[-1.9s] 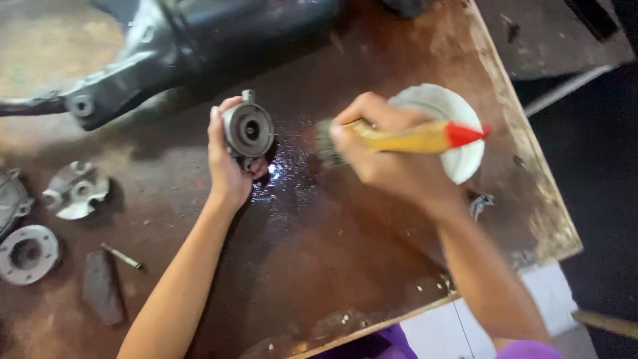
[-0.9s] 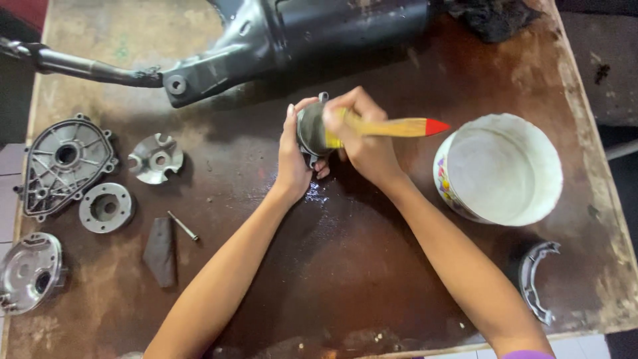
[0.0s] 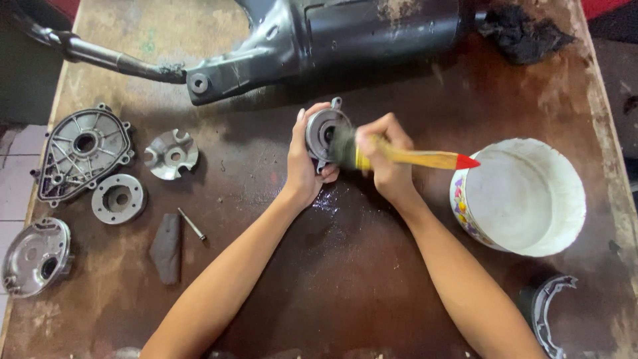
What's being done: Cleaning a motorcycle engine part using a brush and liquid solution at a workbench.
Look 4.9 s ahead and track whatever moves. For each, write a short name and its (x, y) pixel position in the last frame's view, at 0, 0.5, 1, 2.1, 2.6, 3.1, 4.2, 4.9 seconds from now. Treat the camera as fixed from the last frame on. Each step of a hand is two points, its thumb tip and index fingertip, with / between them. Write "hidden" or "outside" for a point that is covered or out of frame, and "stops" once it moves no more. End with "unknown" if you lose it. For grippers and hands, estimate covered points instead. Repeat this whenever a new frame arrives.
yellow paintbrush with red tip: (399, 156) (396, 155) (393, 149) (387, 157) (393, 157) (392, 157) (399, 147) (386, 155)
left hand: (301, 112)/(332, 106) (298, 113)/(327, 107) (305, 113)/(331, 109) (308, 113)/(334, 110) (313, 116)/(337, 112) (315, 115)/(339, 113) (300, 114)/(326, 109) (303, 112)/(328, 111)
right hand: (365, 138)/(367, 142) (362, 143)/(364, 148) (362, 136)/(359, 136) (351, 138)/(355, 137) (364, 131)/(366, 128) (361, 129)/(365, 126) (365, 130)/(364, 134) (348, 145)/(353, 152)

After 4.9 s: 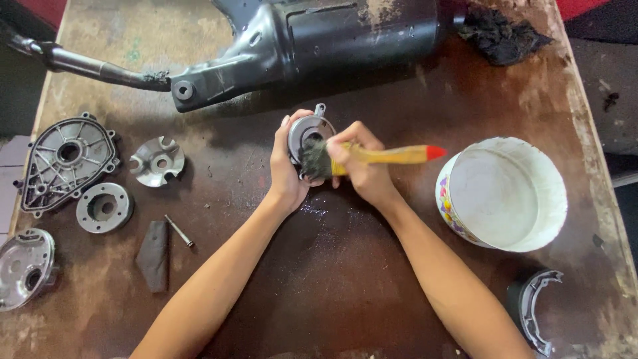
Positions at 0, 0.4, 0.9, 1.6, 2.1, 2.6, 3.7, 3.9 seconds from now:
yellow paintbrush with red tip: (371, 157) (386, 148) (379, 155) (389, 148) (388, 147) (386, 148) (381, 154) (390, 146)
right hand: (333, 147)/(338, 155) (358, 122)/(358, 122) (345, 131)/(349, 130) (359, 121)/(358, 125) (359, 123)/(360, 125) (355, 130)/(357, 130) (346, 134)/(349, 132) (366, 118)/(366, 117)

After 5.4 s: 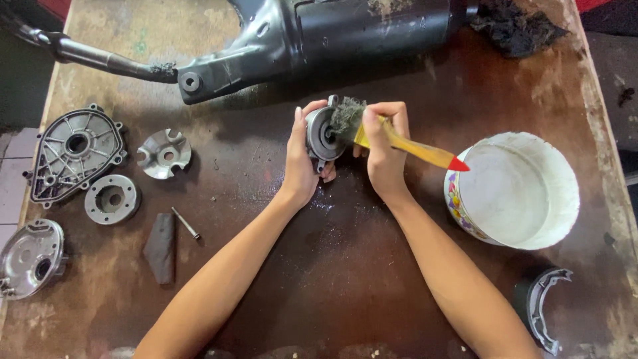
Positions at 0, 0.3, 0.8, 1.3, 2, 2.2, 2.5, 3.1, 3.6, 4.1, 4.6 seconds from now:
round grey metal engine housing: (325, 134) (321, 134) (326, 137) (316, 132) (311, 127) (319, 131) (321, 138) (322, 130) (315, 131) (308, 129) (318, 132)
yellow paintbrush with red tip: (397, 142) (389, 148) (390, 151) (393, 147) (386, 156) (386, 154) (393, 150) (392, 150) (391, 147) (390, 153) (387, 158)
left hand: (296, 114)/(327, 107) (294, 111)/(327, 106) (305, 117)/(327, 108) (302, 114)/(313, 101) (281, 113)/(298, 96) (293, 110)/(322, 103) (298, 117)/(335, 111) (300, 114)/(321, 97) (289, 111)/(317, 99) (278, 108)/(312, 99) (289, 110)/(313, 96)
right hand: (369, 114)/(369, 114) (355, 128)/(356, 129) (357, 131)/(358, 132) (357, 128)/(359, 129) (349, 137)/(352, 137) (353, 136)/(356, 134) (361, 130)/(360, 129) (362, 126)/(363, 127) (358, 129)/(360, 130) (351, 138)/(355, 140) (349, 143)/(357, 156)

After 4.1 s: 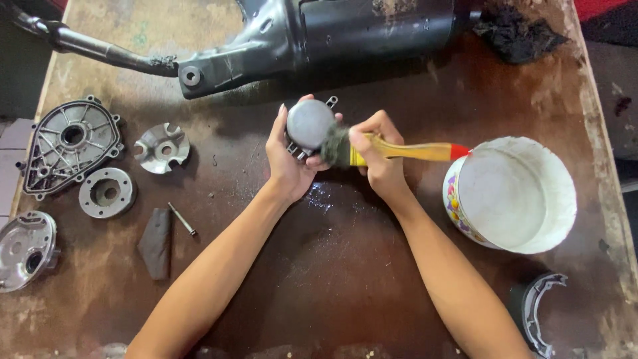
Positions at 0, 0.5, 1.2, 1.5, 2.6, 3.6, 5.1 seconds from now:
round grey metal engine housing: (311, 125) (321, 128) (323, 126) (326, 127) (331, 129) (327, 126) (324, 125)
yellow paintbrush with red tip: (393, 151) (389, 155) (395, 145) (389, 151) (400, 143) (400, 138) (386, 147)
left hand: (281, 103)/(315, 94) (292, 105)/(317, 91) (305, 112)/(321, 88) (308, 112)/(325, 88) (318, 112)/(331, 90) (311, 110)/(326, 92) (305, 107)/(321, 90)
right hand: (354, 134)/(358, 137) (351, 139)/(359, 153) (361, 126)/(363, 125) (352, 138)/(355, 143) (374, 120)/(372, 121) (372, 117)/(368, 118) (347, 133)/(350, 136)

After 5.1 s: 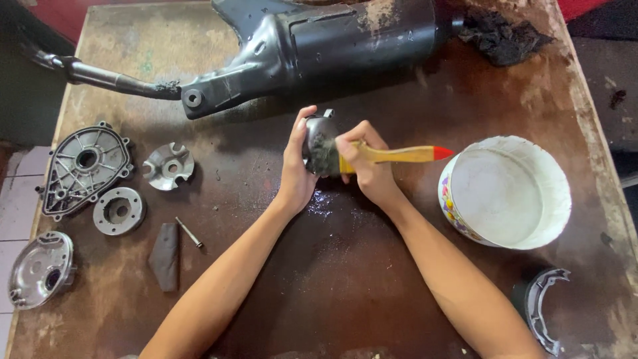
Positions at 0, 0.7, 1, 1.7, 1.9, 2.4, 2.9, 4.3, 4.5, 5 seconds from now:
round grey metal engine housing: (320, 139) (319, 139) (318, 140) (314, 140) (316, 138) (313, 136) (310, 133) (338, 141) (336, 142) (328, 140)
yellow paintbrush with red tip: (379, 156) (381, 150) (381, 151) (376, 156) (388, 149) (395, 148) (396, 151) (519, 164) (550, 136) (392, 147)
left hand: (301, 122)/(315, 106) (302, 124)/(316, 109) (301, 124)/(316, 111) (291, 123)/(311, 112) (291, 123)/(312, 109) (285, 122)/(310, 106) (282, 122)/(307, 105) (324, 125)/(336, 110) (318, 125)/(331, 109) (310, 126)/(324, 104)
right hand: (341, 144)/(344, 147) (350, 134)/(350, 139) (346, 142)/(346, 147) (341, 146)/(343, 148) (356, 130)/(356, 132) (365, 125)/(365, 128) (362, 135)/(362, 142) (499, 164)/(502, 172) (477, 121)/(485, 129) (349, 126)/(351, 128)

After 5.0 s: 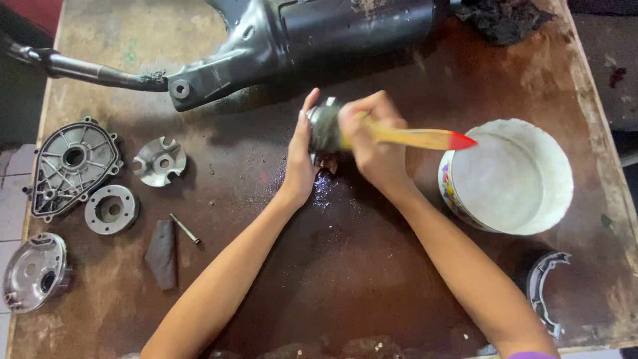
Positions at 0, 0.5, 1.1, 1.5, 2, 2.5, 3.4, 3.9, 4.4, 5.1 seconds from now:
round grey metal engine housing: (321, 130) (317, 128) (310, 131) (305, 126) (309, 126) (315, 128) (322, 128) (332, 137) (319, 129) (302, 128)
yellow paintbrush with red tip: (389, 136) (394, 137) (380, 150) (387, 144) (388, 140) (389, 145) (393, 141) (400, 141) (392, 144) (388, 144)
left hand: (301, 116)/(316, 91) (292, 114)/(309, 93) (278, 109)/(306, 95) (276, 110)/(304, 95) (280, 107)/(307, 92) (294, 112)/(314, 95) (300, 115)/(319, 94) (324, 125)/(332, 102) (295, 113)/(314, 91) (271, 113)/(301, 96)
right hand: (342, 115)/(345, 117) (346, 123)/(348, 125) (349, 128)/(352, 130) (352, 127)/(353, 129) (356, 120)/(355, 121) (355, 122)/(355, 125) (355, 123)/(354, 127) (372, 120)/(371, 124) (359, 119)/(361, 119) (352, 126)/(353, 128)

